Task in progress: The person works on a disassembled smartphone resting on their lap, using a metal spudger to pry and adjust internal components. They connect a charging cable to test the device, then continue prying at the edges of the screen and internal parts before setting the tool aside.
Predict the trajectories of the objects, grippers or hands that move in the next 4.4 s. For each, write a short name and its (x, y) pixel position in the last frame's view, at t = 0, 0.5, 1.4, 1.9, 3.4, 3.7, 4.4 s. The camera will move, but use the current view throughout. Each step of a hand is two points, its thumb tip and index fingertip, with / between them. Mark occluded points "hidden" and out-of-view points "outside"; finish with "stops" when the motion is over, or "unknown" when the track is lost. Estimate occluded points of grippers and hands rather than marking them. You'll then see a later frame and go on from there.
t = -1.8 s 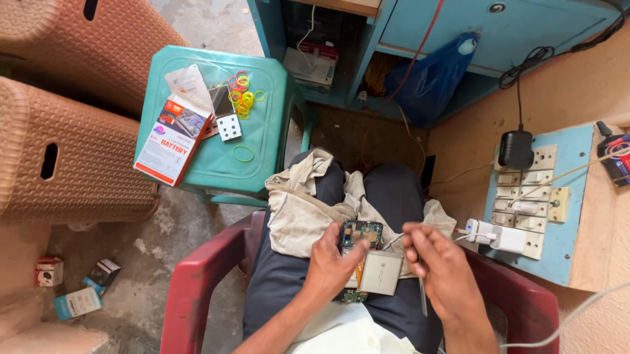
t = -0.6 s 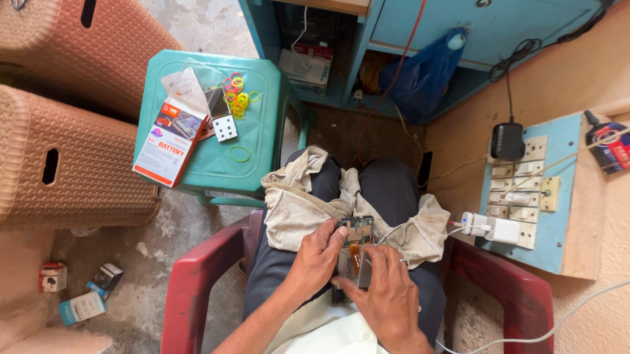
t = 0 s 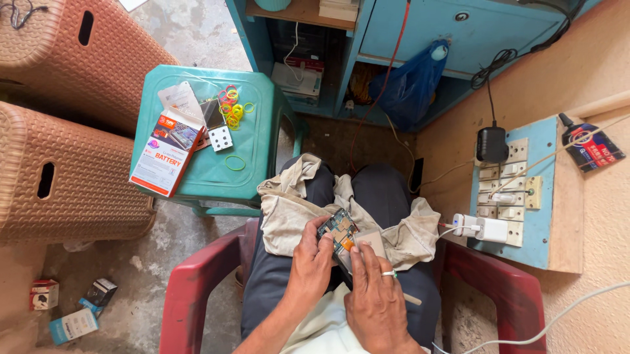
opened black smartphone: (348, 250) (361, 249) (334, 272) (353, 275) (367, 250) (366, 251) (353, 251)
silver battery with yellow sticker: (371, 246) (369, 250) (364, 260) (377, 279) (384, 262) (385, 264) (376, 279)
white battery with dark edges: hidden hidden (341, 287) (351, 286) (361, 260) (360, 261) (349, 260)
metal tweezers: (407, 296) hidden hidden hidden (386, 227) (386, 227) hidden
phone circuit board with orange ribbon: (339, 229) (352, 234) (322, 247) (342, 243) (368, 221) (367, 222) (357, 226)
left hand: (326, 234)/(329, 221) (344, 234)/(343, 215) (305, 209)/(345, 237) (316, 206)/(356, 217) (365, 235)/(361, 205) (366, 237)/(361, 207) (351, 245)/(346, 198)
right hand: (356, 292)/(358, 248) (378, 284)/(378, 251) (332, 308)/(350, 276) (375, 284)/(367, 269) (377, 236)/(380, 227) (378, 237)/(381, 228) (386, 281)/(391, 277)

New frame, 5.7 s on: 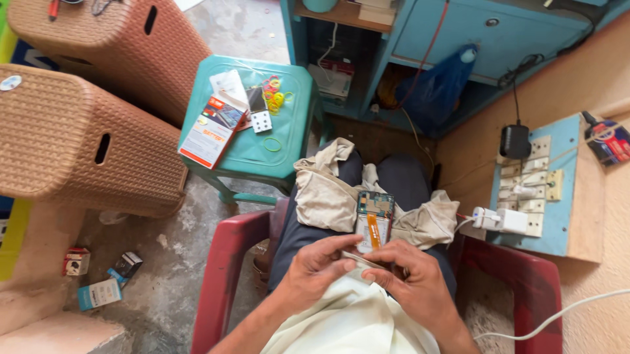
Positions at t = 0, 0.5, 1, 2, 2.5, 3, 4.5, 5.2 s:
silver battery with yellow sticker: (362, 261) (239, 242) (256, 230) (374, 252) (450, 227) (434, 227) hidden (435, 216)
metal tweezers: hidden (283, 143) (271, 136) stops
left hand: (354, 264)/(363, 238) (218, 230)/(269, 208) (263, 226)/(281, 211) (367, 244)/(371, 238) (373, 210)/(375, 190) (375, 213)/(378, 193) (368, 208)/(380, 191) (352, 203)/(361, 192)
right hand: (366, 275)/(367, 257) (281, 124)/(281, 120) (289, 141)/(286, 144) (373, 262)/(365, 253) (445, 238)/(441, 231) (428, 245)/(450, 229) (394, 209)/(396, 203) (392, 219)/(393, 206)

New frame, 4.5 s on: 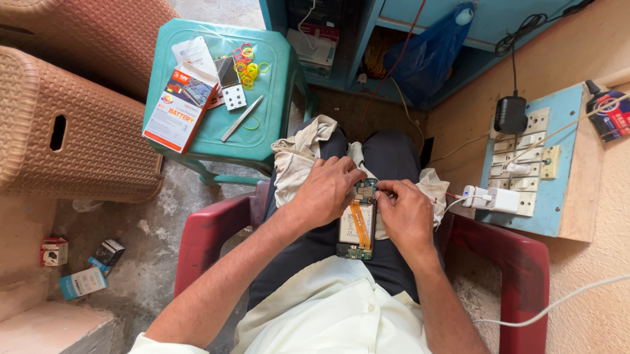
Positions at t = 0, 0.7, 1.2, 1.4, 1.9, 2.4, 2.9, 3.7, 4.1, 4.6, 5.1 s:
phone circuit board with orange ribbon: (364, 192) (361, 190) (359, 196) (358, 216) (361, 253) (359, 253) (359, 258) stops
left hand: (351, 194)/(363, 176) (333, 190)/(342, 178) (342, 197)/(343, 188) (342, 227)/(338, 213) (365, 214)/(364, 196) (372, 202)/(363, 200) (367, 216)/(362, 211) (355, 215)/(355, 210) (356, 214)/(354, 210) (356, 218)/(356, 212) (364, 210)/(358, 209)
right hand: (378, 195)/(381, 187) (376, 204)/(378, 190) (367, 202)/(371, 193) (372, 225)/(371, 214) (380, 262)/(374, 248) (379, 262)/(374, 249) (375, 266)/(372, 250) (372, 195)/(376, 176) (373, 196)/(375, 180) stops

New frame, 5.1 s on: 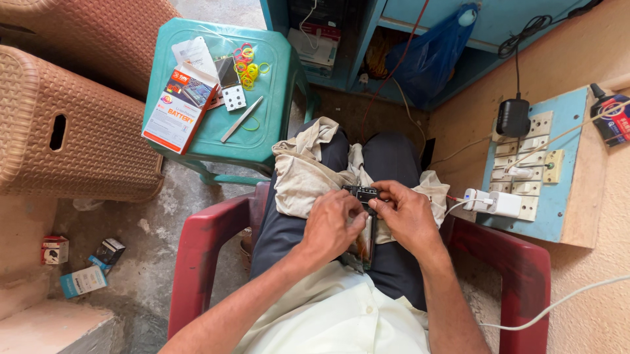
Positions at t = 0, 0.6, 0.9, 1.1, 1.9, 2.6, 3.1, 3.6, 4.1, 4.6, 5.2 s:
opened black smartphone: (361, 228) (361, 229) (358, 229) (358, 229) (358, 229) (362, 232) (363, 235) (381, 216) stops
silver battery with yellow sticker: (409, 222) (409, 222) (409, 222) (409, 222) (414, 207) (357, 213) (362, 217) (407, 199) (391, 208) (388, 210) (392, 215)
white battery with dark edges: (363, 236) (346, 210) (235, 138) (212, 133) (222, 126) stops
phone circuit board with orange ribbon: (354, 264) (354, 264) (354, 264) (354, 264) (354, 264) (359, 263) (357, 262) (362, 252) (359, 252) (358, 252) (354, 254)
left hand: (365, 215)/(359, 213) (340, 212)/(347, 176) (230, 123)/(228, 96) (214, 116)/(218, 105) (303, 241)/(311, 212) (341, 279)/(355, 237) (336, 261)/(351, 235) (363, 227)/(361, 204) (360, 231)/(363, 202) (359, 230)/(363, 204) (368, 221)/(371, 212)
right hand: (372, 202)/(375, 185) (373, 203)/(378, 185) (391, 197)/(399, 179) (426, 199)/(437, 183) (435, 208)/(437, 201) (377, 207)/(377, 195) (380, 211)/(380, 203) (425, 203)/(426, 193) (408, 202)/(403, 194) (398, 207)/(408, 191) (400, 214)/(399, 197)

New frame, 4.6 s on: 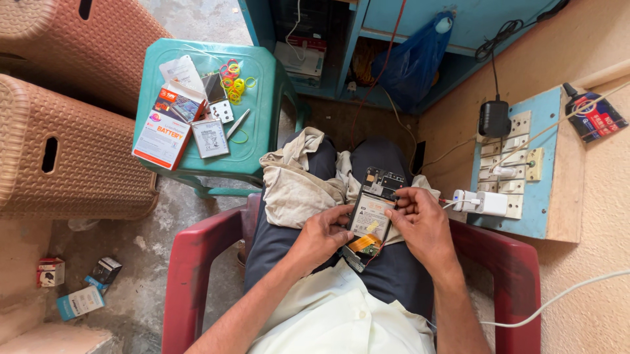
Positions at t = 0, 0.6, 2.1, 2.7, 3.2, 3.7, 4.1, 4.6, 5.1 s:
opened black smartphone: (372, 219) (375, 219) (368, 215) (368, 218) (368, 219) (369, 218) (363, 221) (363, 228) (362, 239)
silver battery with yellow sticker: (372, 217) (374, 222) (368, 221) (369, 223) (369, 224) (370, 223) (366, 229) (364, 236) (364, 248)
phone circuit board with orange ribbon: (351, 259) (348, 260) (343, 256) (382, 235) (375, 189) (376, 188) (369, 195) (369, 202) (366, 210)
left hand: (351, 237)/(353, 210) (359, 227)/(362, 218) (356, 217)/(361, 219) (347, 204)/(358, 220) (350, 217)/(349, 214) (353, 220)/(348, 212) (356, 216)/(351, 194) (359, 209)/(360, 186) (365, 214)/(366, 215)
right hand: (388, 212)/(397, 195) (390, 219)/(389, 201) (375, 274)/(352, 265) (377, 240)/(379, 232) (393, 201)/(392, 193) (392, 196)/(398, 184) (389, 195)/(388, 181) (388, 202)/(390, 182) (387, 209)/(380, 201)

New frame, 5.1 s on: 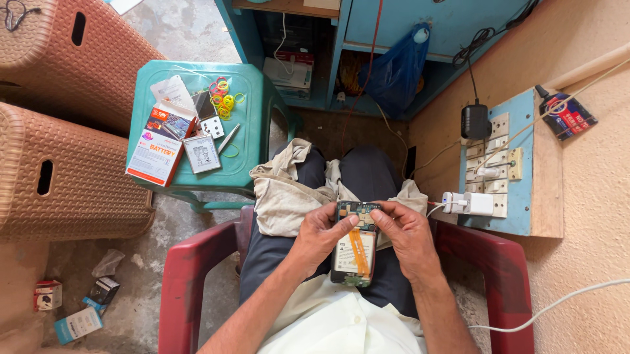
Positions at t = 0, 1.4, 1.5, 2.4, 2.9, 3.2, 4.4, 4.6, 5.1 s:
opened black smartphone: (355, 244) (342, 251) (341, 251) (342, 269) (342, 271) (339, 272) (340, 270) stops
silver battery with yellow sticker: (354, 252) (342, 262) (341, 262) (343, 280) (342, 281) stops
phone circuit board with orange ribbon: (358, 215) (343, 219) (342, 220) (340, 238) (340, 239) stops
left hand: (355, 219)/(357, 219) (341, 223)/(337, 225) (340, 226)/(337, 226) (340, 246)/(334, 246) (342, 250)/(333, 250) (347, 253)/(335, 244) (345, 258)/(335, 244) (344, 255)/(335, 240) (343, 252)/(334, 240)
right hand: (377, 213)/(371, 206) (360, 243)/(361, 235) (360, 244)/(361, 235) (358, 260)/(359, 251) (357, 263)/(357, 252) (356, 266)/(355, 255) (355, 260)/(358, 245) stops

